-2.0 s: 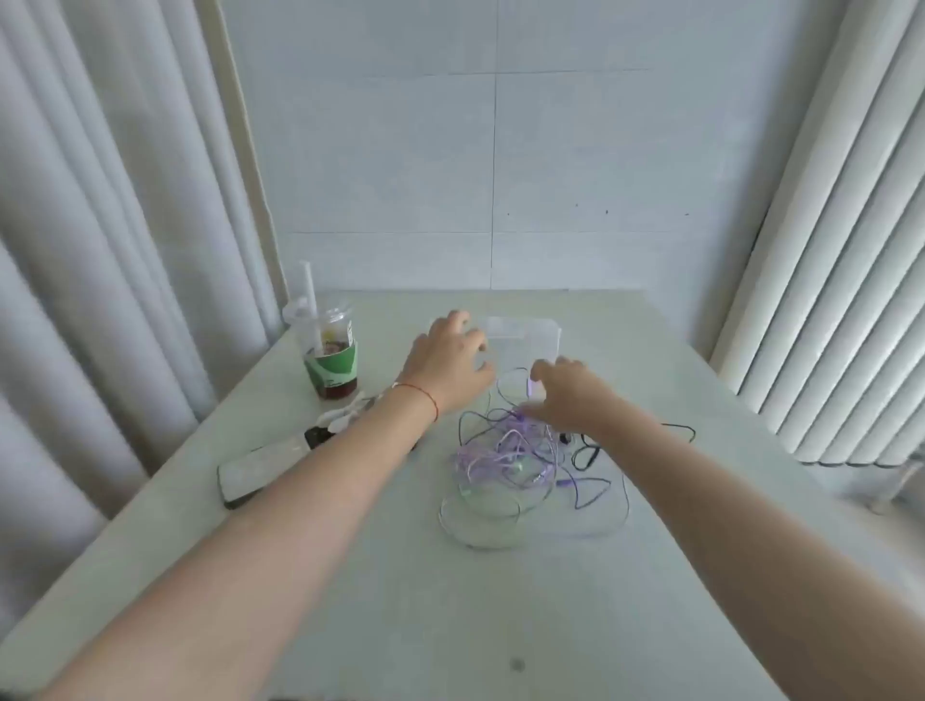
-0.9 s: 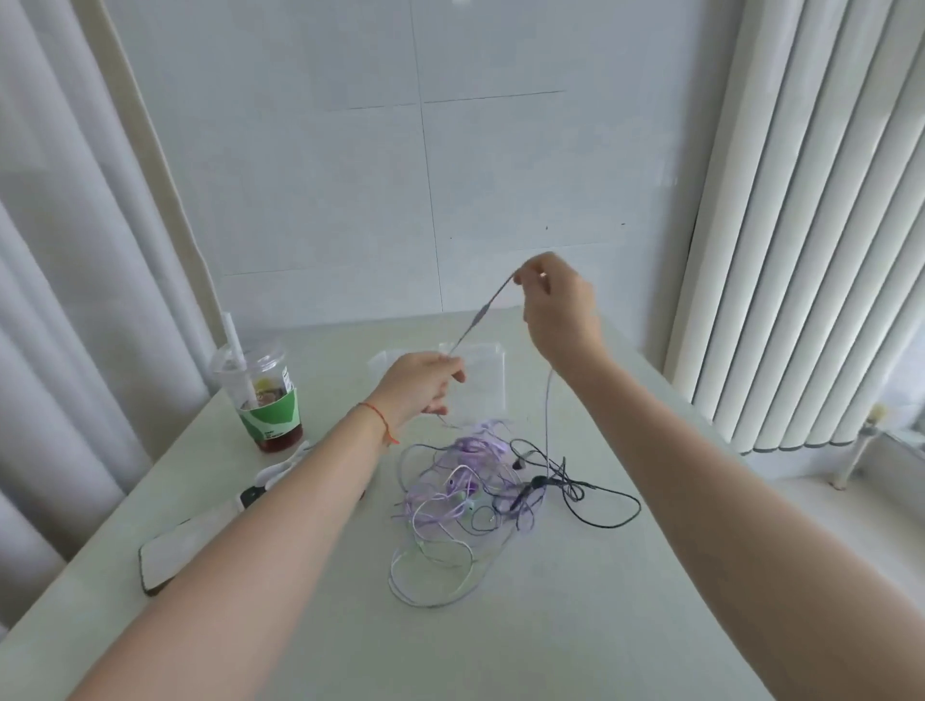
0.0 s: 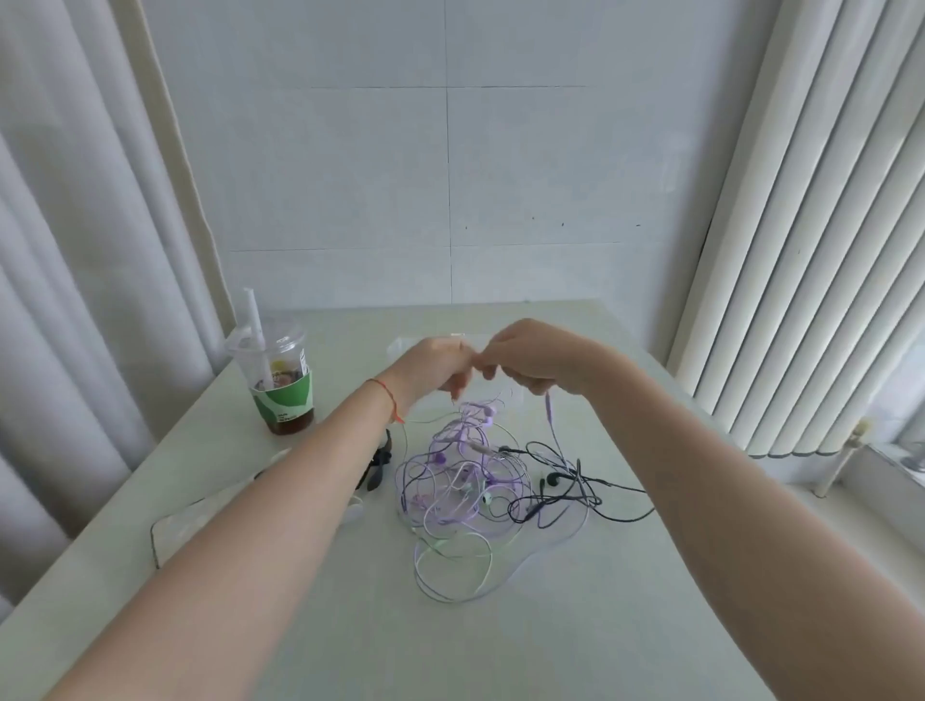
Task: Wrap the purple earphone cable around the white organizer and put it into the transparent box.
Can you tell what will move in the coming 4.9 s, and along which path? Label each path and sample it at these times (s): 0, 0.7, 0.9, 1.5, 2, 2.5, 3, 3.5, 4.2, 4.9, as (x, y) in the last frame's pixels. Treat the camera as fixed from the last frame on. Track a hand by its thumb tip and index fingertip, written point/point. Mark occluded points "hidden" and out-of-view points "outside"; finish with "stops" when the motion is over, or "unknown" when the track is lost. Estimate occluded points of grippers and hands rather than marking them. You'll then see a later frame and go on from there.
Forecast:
purple earphone cable: (484, 397) (521, 322) (534, 346) (505, 339) (484, 355) (501, 365) (516, 359) (507, 372) (495, 341) (461, 339)
left hand: (470, 363)/(478, 375) (467, 361)/(469, 354) (447, 373)/(457, 381) (435, 388)/(450, 386) (450, 367)/(465, 364) (476, 381)/(475, 381) (482, 392)/(476, 378) (479, 362)/(486, 347) (422, 342)/(436, 352) (452, 340)/(466, 350)
right hand: (482, 359)/(490, 375) (552, 326)/(534, 333) (571, 305)/(551, 309) (549, 321)/(536, 328) (504, 340)/(495, 351) (546, 320)/(537, 317) (585, 315)/(576, 307) (511, 324)/(498, 331) (534, 332)/(531, 357) (468, 360)/(465, 370)

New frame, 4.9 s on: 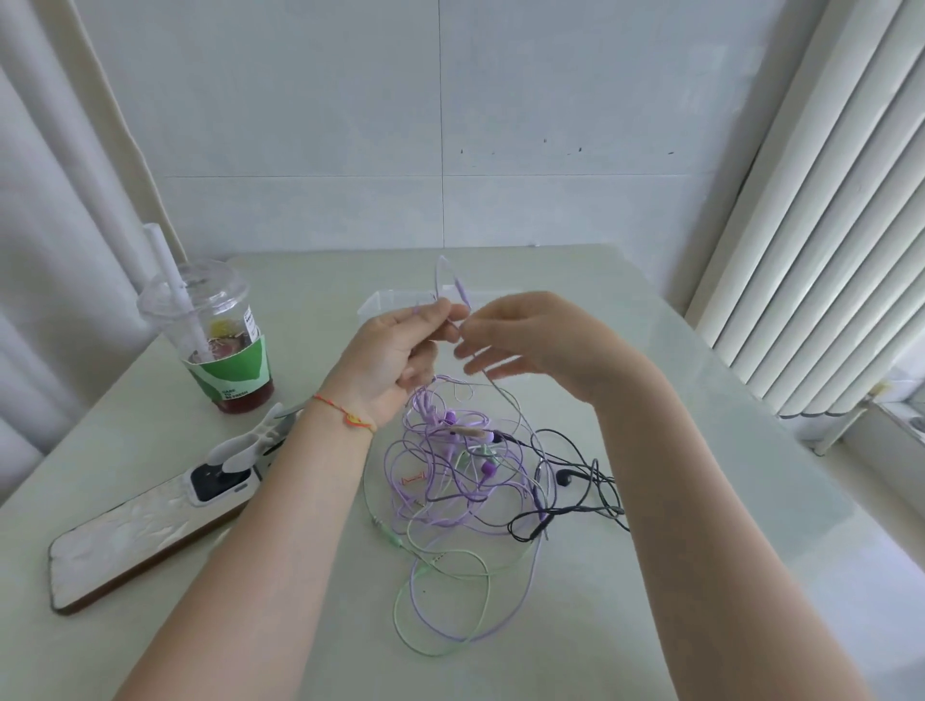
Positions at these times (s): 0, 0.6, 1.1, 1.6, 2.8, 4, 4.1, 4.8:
purple earphone cable: (457, 301) (472, 339) (479, 324) (455, 324) (523, 275) (595, 390) (473, 395) (496, 296)
tangle of purple, green and black earphones: (480, 477) (480, 477) (480, 477) (471, 447) (478, 426) (480, 428) (479, 429) (476, 435)
left hand: (444, 302)/(463, 316) (490, 327)/(504, 356) (505, 356)/(483, 361) (405, 291)/(425, 304) (481, 366)/(480, 372) (462, 339)/(464, 379) (466, 339)/(472, 385) (472, 333)/(487, 358)
right hand: (465, 331)/(462, 343) (514, 275)/(503, 292) (515, 264)/(510, 272) (482, 400)/(498, 410) (583, 252)/(564, 264) (549, 305)/(515, 287) (500, 340)/(447, 312) (521, 267)/(510, 281)

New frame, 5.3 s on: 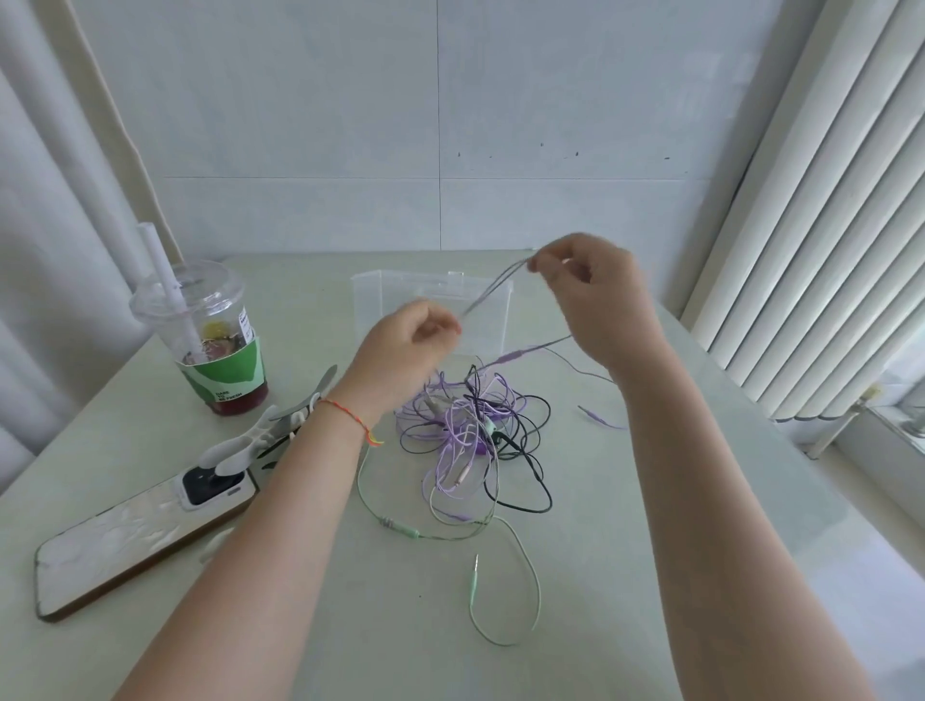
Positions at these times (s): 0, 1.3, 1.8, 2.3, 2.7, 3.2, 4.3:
purple earphone cable: (499, 283) (462, 277) (479, 347) (420, 330) (429, 333) (388, 326) (426, 324)
left hand: (460, 333)/(461, 334) (436, 298)/(455, 313) (491, 320)/(524, 327) (407, 281)/(433, 272) (414, 289)/(441, 297) (373, 281)/(398, 272) (422, 289)/(444, 286)
right hand: (545, 259)/(532, 267) (515, 288)/(500, 300) (539, 276)/(523, 286) (443, 373)/(449, 391) (448, 328)/(461, 359) (489, 343)/(474, 365) (448, 371)/(438, 384)

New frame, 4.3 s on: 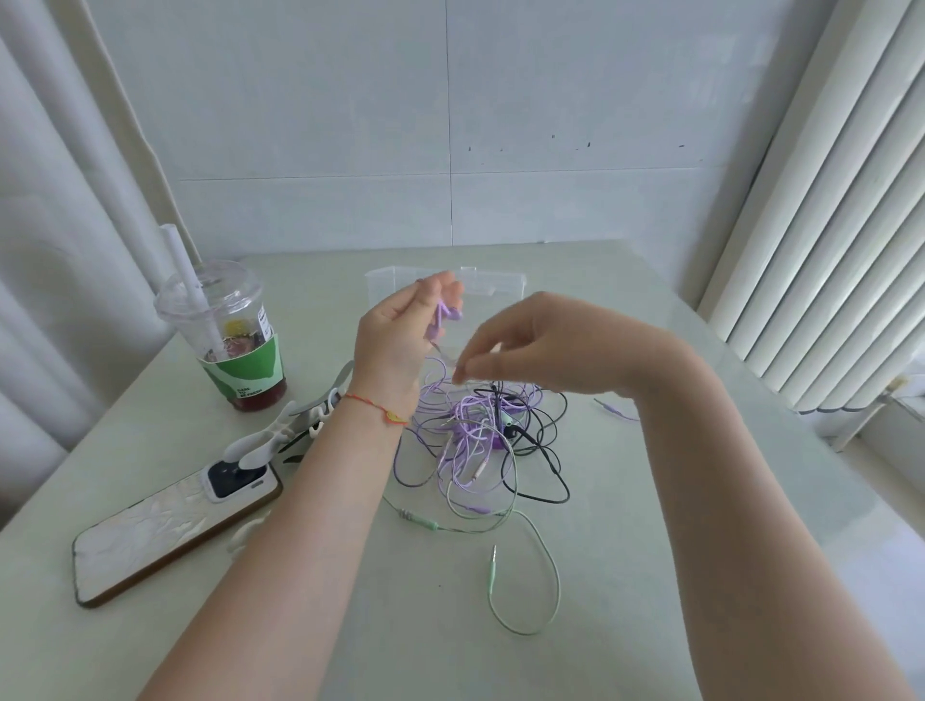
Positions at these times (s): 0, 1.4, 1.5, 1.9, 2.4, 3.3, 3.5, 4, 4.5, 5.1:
purple earphone cable: (441, 318) (466, 301) (455, 298) (449, 321) (476, 329) (471, 345) (483, 343) (453, 293) (482, 354) (498, 350)
left hand: (436, 284)/(458, 280) (447, 271)/(475, 249) (444, 271)/(460, 248) (454, 303)/(470, 293) (488, 304)/(489, 338) (481, 323)/(500, 339) (485, 319)/(511, 337) (435, 265)/(449, 256) (498, 333)/(509, 346) (490, 323)/(537, 338)
right hand: (464, 364)/(454, 378) (470, 322)/(476, 357) (461, 329)/(465, 356) (476, 345)/(480, 355) (491, 299)/(496, 305) (498, 298)/(495, 314) (512, 276)/(516, 287) (480, 344)/(461, 359) (498, 313)/(509, 329) (498, 291)/(505, 303)

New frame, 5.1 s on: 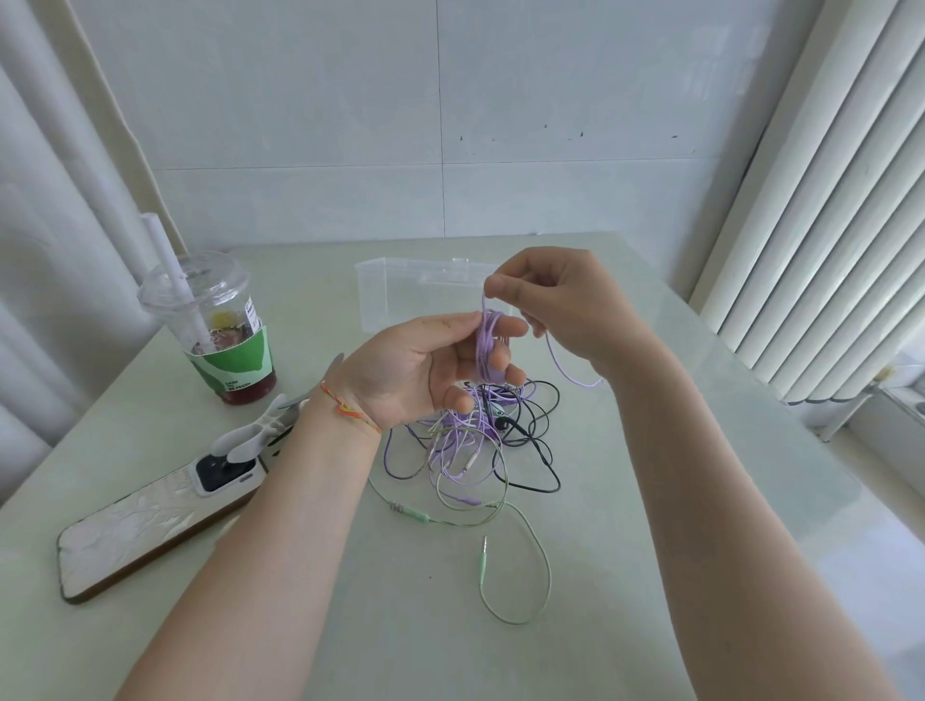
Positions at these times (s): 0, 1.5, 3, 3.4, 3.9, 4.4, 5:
purple earphone cable: (488, 341) (473, 334) (476, 316) (444, 300) (465, 343) (473, 354) (473, 361)
left hand: (480, 314)/(528, 329) (476, 308)/(508, 331) (468, 285)/(493, 297) (444, 276)/(459, 269) (474, 312)/(495, 327) (471, 333)/(491, 342) (459, 339)/(461, 342)
right hand: (489, 282)/(495, 294) (502, 274)/(505, 286) (500, 283)/(501, 303) (481, 348)/(462, 367) (459, 308)/(482, 316) (478, 321)/(463, 319) (469, 331)/(464, 332)

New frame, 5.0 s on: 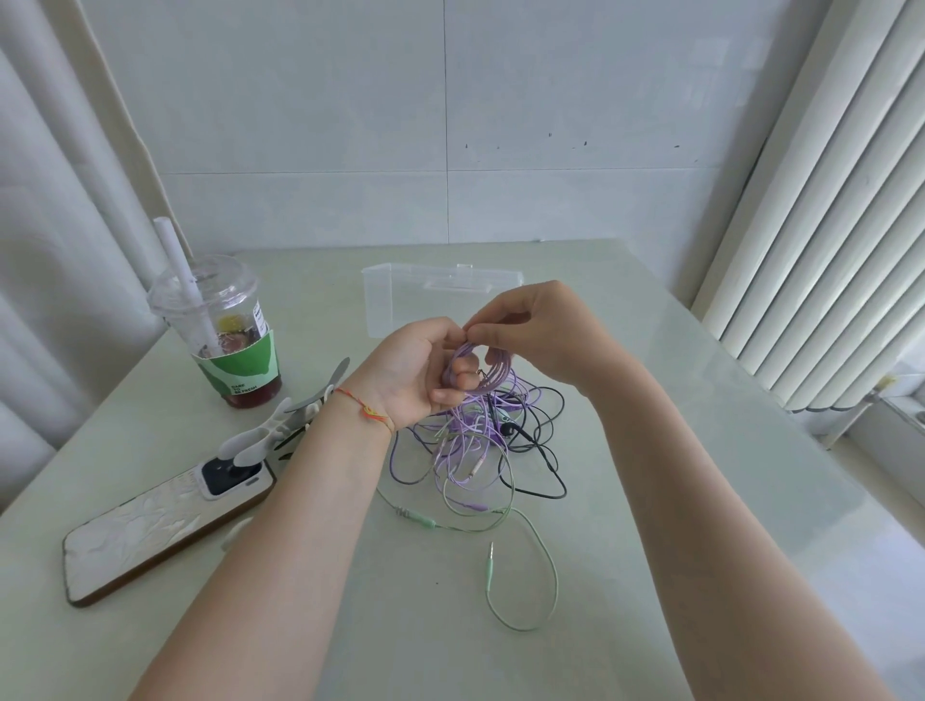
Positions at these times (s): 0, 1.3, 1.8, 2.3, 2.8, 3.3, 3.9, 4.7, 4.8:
purple earphone cable: (480, 367) (420, 376) (401, 373) (438, 334) (432, 363) (440, 369) (429, 370) (436, 356) (437, 359)
white cable organizer: hidden (346, 419) (333, 396) (392, 308) (373, 365) (361, 380) (388, 327) (402, 322) (401, 321)
left hand: (466, 345)/(469, 348) (334, 395)/(335, 414) (334, 389)/(335, 378) (399, 298)/(384, 277) (392, 381)/(366, 374) (383, 323)/(391, 346) (402, 306)/(394, 333) (427, 306)/(432, 322) (420, 303)/(428, 321)
right hand: (476, 336)/(472, 337) (422, 347)/(414, 342) (410, 344)/(399, 338) (444, 306)/(432, 301) (438, 335)/(428, 328) (444, 344)/(433, 338) (432, 343)/(422, 337) (440, 330)/(423, 325) (440, 332)/(424, 329)

